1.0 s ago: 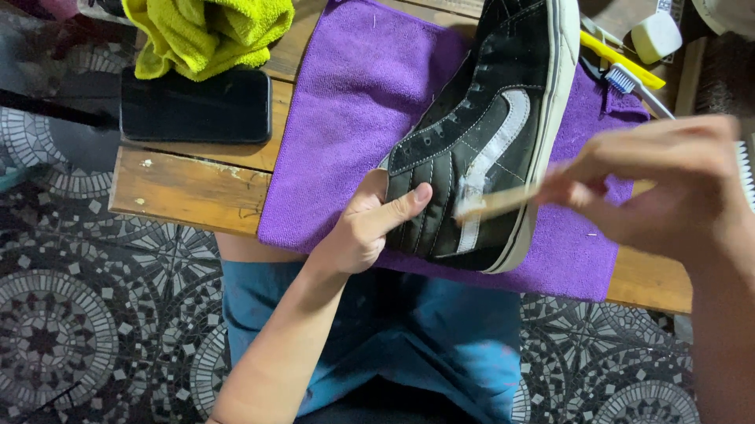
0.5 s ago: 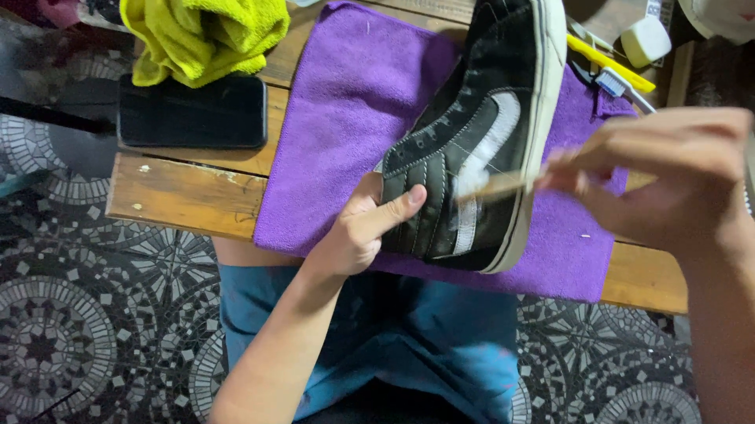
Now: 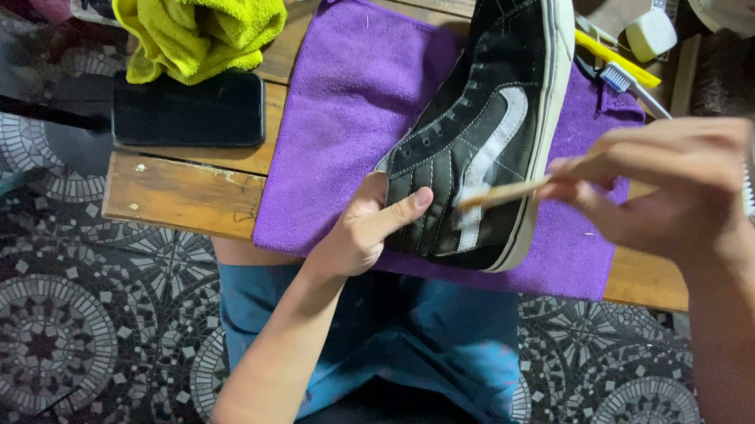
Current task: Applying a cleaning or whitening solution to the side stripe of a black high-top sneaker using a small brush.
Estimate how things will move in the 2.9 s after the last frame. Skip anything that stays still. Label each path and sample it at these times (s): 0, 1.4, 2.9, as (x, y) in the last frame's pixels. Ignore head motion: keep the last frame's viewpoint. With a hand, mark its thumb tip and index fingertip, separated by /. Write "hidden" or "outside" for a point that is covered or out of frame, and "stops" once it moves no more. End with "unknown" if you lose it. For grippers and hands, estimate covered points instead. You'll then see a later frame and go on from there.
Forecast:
small wooden toothbrush: (512, 191) (522, 206) (491, 240)
right hand: (534, 175)/(552, 183) (543, 195)/(557, 214) (497, 243)/(521, 238)

